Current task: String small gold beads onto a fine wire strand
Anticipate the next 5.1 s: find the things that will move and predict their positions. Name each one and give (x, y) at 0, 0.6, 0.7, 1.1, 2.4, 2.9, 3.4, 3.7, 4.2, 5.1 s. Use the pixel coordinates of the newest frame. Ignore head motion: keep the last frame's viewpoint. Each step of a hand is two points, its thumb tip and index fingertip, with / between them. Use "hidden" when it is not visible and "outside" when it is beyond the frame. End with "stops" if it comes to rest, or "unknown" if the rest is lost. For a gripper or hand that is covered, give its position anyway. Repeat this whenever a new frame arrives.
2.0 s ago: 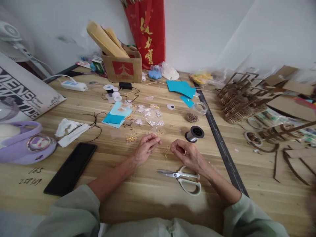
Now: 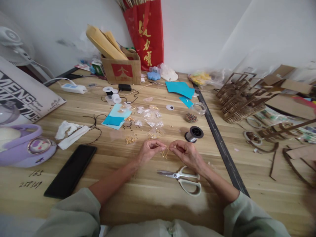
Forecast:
left hand: (167, 149)/(166, 149) (166, 147)/(164, 148) (167, 149)/(165, 150) (168, 155)/(167, 155) (168, 156)/(164, 156) (169, 158)/(164, 158) (166, 149)/(163, 149) (167, 152)/(165, 152) (168, 156)/(161, 149) (169, 152)/(164, 152)
right hand: (171, 149)/(171, 151) (172, 150)/(172, 152) (172, 150)/(171, 152) (170, 152)/(169, 154) (169, 154)/(161, 152) (170, 155)/(166, 157) (170, 153)/(168, 155) (171, 153)/(164, 148) (169, 155)/(165, 156) (171, 153)/(169, 153)

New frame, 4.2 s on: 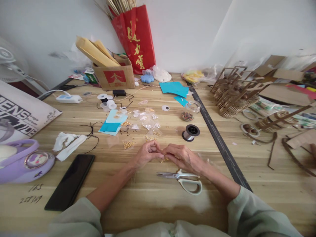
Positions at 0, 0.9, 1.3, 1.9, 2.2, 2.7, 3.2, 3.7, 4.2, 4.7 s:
left hand: (165, 158)/(159, 150) (166, 153)/(161, 153) (164, 150)/(159, 150) (166, 154)/(160, 153) (165, 154)/(162, 153) (167, 159)/(165, 157) (166, 155)/(163, 155) (165, 151)/(162, 152) (162, 152)/(161, 154) (164, 151)/(161, 154)
right hand: (166, 156)/(162, 157) (168, 154)/(166, 154) (169, 153)/(169, 157) (170, 153)/(171, 157) (173, 153)/(169, 156) (171, 155)/(162, 153) (169, 152)/(164, 147) (165, 152)/(163, 153) stops

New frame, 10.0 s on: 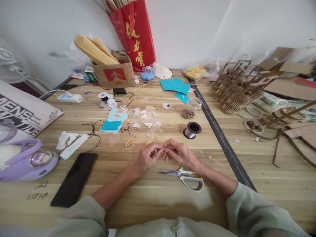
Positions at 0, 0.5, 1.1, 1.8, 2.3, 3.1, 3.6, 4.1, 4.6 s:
fine wire strand with gold beads: (164, 155) (165, 155) (165, 154) (165, 153) (165, 153) (165, 152) (166, 152) (165, 150) (162, 149)
left hand: (163, 150)/(162, 152) (162, 152)/(163, 154) (163, 155)/(165, 156) (163, 153)/(164, 155) (162, 153)/(164, 155) (162, 151)/(162, 153) (160, 145)/(161, 151) (159, 144)/(156, 150) (159, 142)/(158, 147)
right hand: (165, 151)/(164, 150) (167, 152)/(166, 154) (166, 151)/(166, 153) (165, 151)/(163, 152) (165, 151)/(165, 154) (169, 146)/(169, 149) (168, 144)/(168, 147) (165, 147)/(166, 149) (166, 147)/(168, 149)

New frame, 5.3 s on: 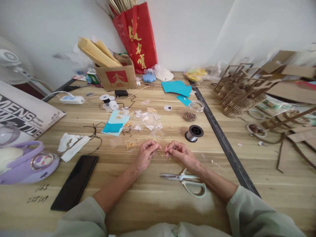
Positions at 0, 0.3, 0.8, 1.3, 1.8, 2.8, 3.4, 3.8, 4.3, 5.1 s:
fine wire strand with gold beads: (163, 153) (162, 154) (161, 156) (162, 158) (162, 158) (169, 154) stops
left hand: (160, 145)/(159, 150) (159, 144)/(159, 149) (166, 152)/(162, 150) (167, 156)/(163, 154) (168, 157)/(164, 154) (165, 151)/(163, 151) (166, 148)/(163, 151) (163, 139)/(160, 140) (161, 136)/(158, 137) (160, 136)/(158, 137)
right hand: (169, 150)/(170, 153) (168, 152)/(169, 155) (169, 155)/(165, 155) (168, 156)/(163, 157) (168, 155)/(166, 157) (172, 150)/(169, 151) (181, 140)/(181, 144) (185, 141)/(185, 145) (183, 147)/(182, 150) (184, 146)/(184, 149)

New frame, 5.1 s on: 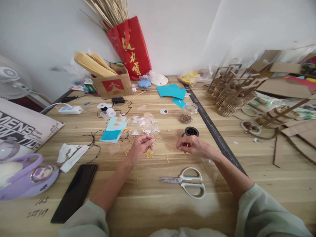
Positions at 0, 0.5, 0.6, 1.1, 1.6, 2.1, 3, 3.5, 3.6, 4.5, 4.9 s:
left hand: (156, 140)/(154, 141) (156, 140)/(154, 141) (156, 140)/(154, 141) (157, 143)/(158, 142) (159, 147)/(160, 146) (166, 152)/(165, 151) stops
right hand: (180, 148)/(180, 151) (182, 147)/(182, 150) (182, 147)/(182, 150) (183, 149)/(184, 152) (184, 151)/(185, 154) (173, 153)/(168, 145) (170, 155)/(166, 155) (168, 156)/(163, 153) (168, 156)/(163, 153) (171, 151)/(169, 153) (169, 150)/(169, 152)

